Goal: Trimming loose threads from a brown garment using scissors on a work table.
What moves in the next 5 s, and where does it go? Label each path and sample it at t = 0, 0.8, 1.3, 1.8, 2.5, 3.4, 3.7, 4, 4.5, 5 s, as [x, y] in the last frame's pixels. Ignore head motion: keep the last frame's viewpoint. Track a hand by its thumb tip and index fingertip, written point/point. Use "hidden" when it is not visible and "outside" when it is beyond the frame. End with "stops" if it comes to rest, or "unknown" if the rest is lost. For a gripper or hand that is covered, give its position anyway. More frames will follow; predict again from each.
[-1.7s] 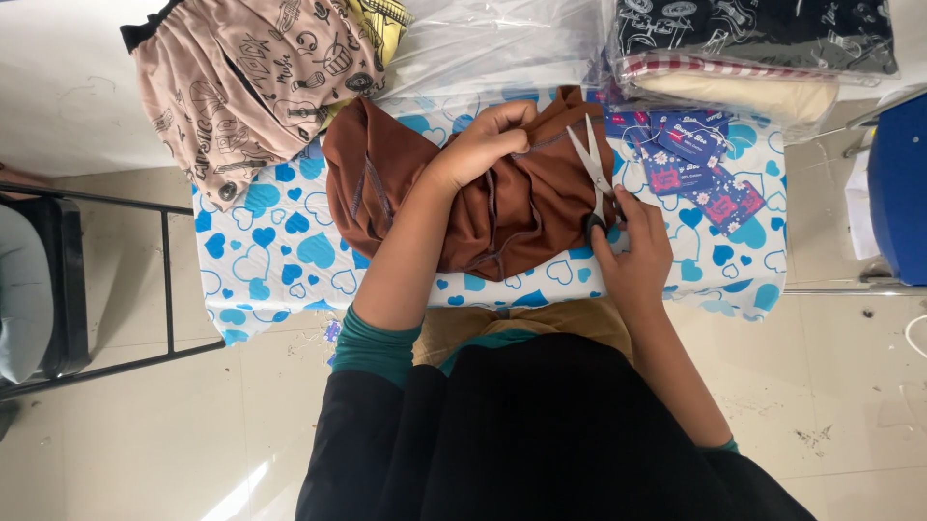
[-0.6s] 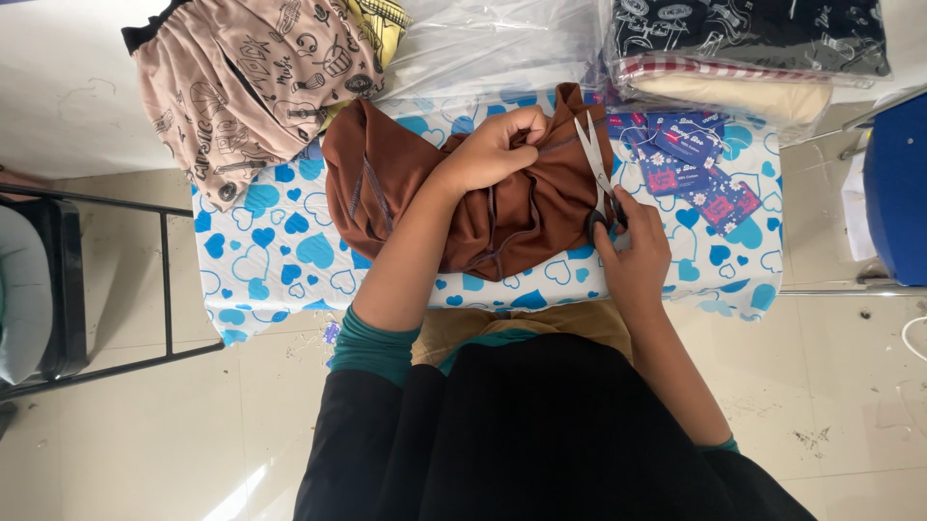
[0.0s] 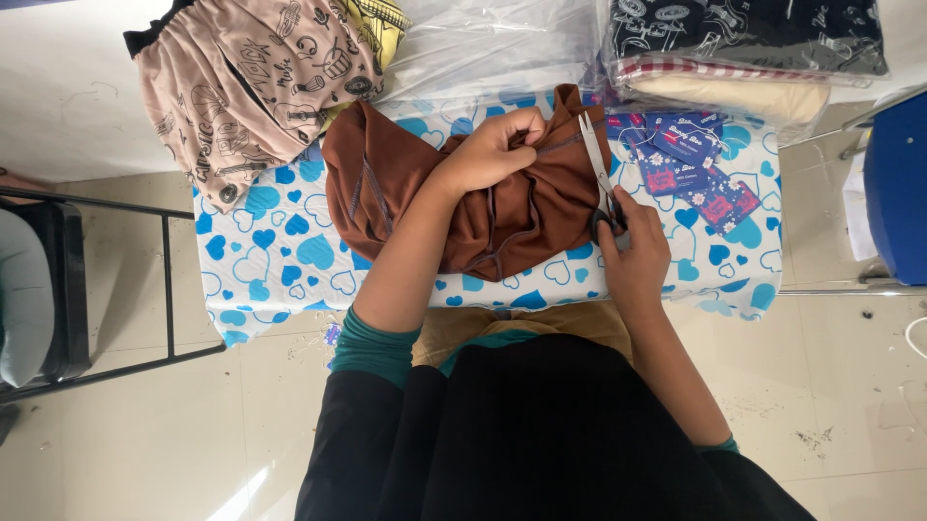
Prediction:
black-handled scissors: [603, 184] [602, 184] [607, 184] [595, 187] [595, 189] [600, 182] [600, 184] [589, 189] [632, 195] [626, 188]
left hand: [525, 151]/[526, 151] [517, 140]/[530, 126] [551, 138]/[550, 133] [551, 139]/[560, 138] [551, 139]/[558, 140] [549, 138]/[560, 136] [550, 135]/[564, 130] [550, 136]/[552, 113] [551, 135]/[558, 136] [551, 124]/[565, 117]
right hand: [607, 219]/[619, 189] [605, 223]/[617, 191] [609, 222]/[620, 192] [601, 223]/[612, 190] [598, 224]/[610, 192] [605, 222]/[616, 191] [604, 223]/[615, 192] [595, 226]/[604, 194] [604, 222]/[643, 188] [604, 221]/[638, 186]

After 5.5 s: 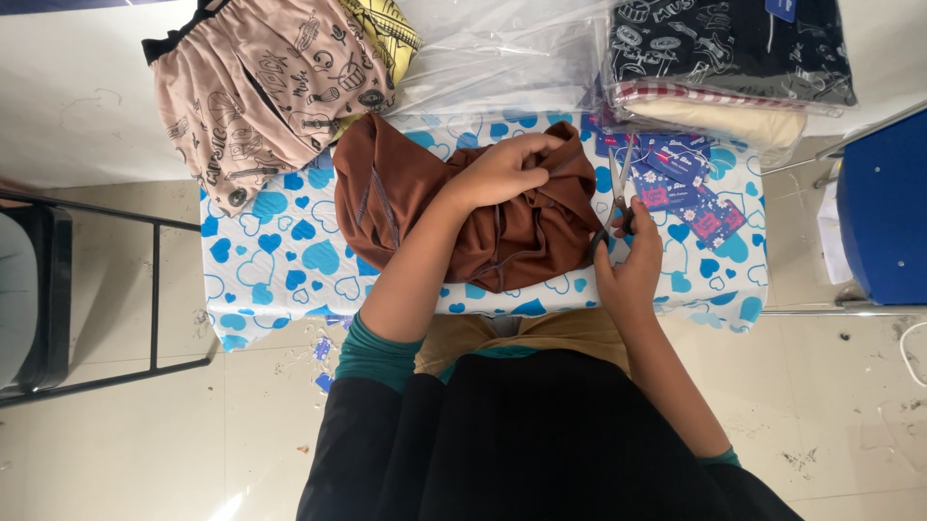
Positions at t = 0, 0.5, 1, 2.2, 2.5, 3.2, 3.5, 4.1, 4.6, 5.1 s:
black-handled scissors: [617, 198] [586, 208] [602, 205] [596, 205] [596, 202] [618, 196] [607, 198] [599, 201] [601, 203] [618, 196]
left hand: [547, 171]/[572, 142] [541, 174]/[571, 155] [542, 179]/[576, 154] [543, 180]/[574, 151] [544, 179]/[579, 149] [551, 151]/[566, 148] [552, 143]/[566, 132] [543, 157]/[573, 111] stops
right hand: [599, 236]/[633, 201] [588, 241]/[608, 204] [605, 234]/[623, 201] [599, 235]/[612, 204] [600, 231]/[616, 199] [614, 230]/[637, 193] [609, 232]/[625, 196] [605, 232]/[616, 199] [607, 233]/[616, 200] [614, 231]/[634, 196]

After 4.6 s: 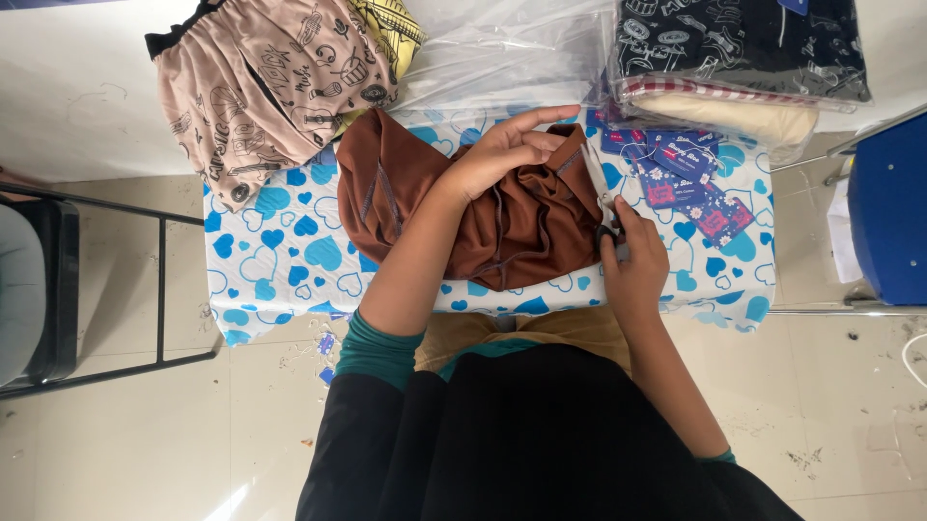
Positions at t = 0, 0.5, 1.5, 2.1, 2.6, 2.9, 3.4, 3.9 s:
black-handled scissors: [605, 201] [623, 194] [652, 244] [606, 202] [605, 204] [615, 200] [631, 196] [632, 208]
left hand: [542, 153]/[575, 108] [539, 153]/[573, 110] [538, 152]/[572, 112] [537, 152]/[572, 109] [539, 152]/[573, 110] [541, 152]/[575, 111] [544, 144]/[557, 130] [552, 156]/[544, 151]
right hand: [611, 232]/[620, 199] [618, 229]/[638, 194] [630, 240]/[683, 213] [610, 232]/[626, 199] [611, 233]/[622, 200] [617, 232]/[628, 199] [622, 230]/[638, 199] [615, 231]/[640, 206]

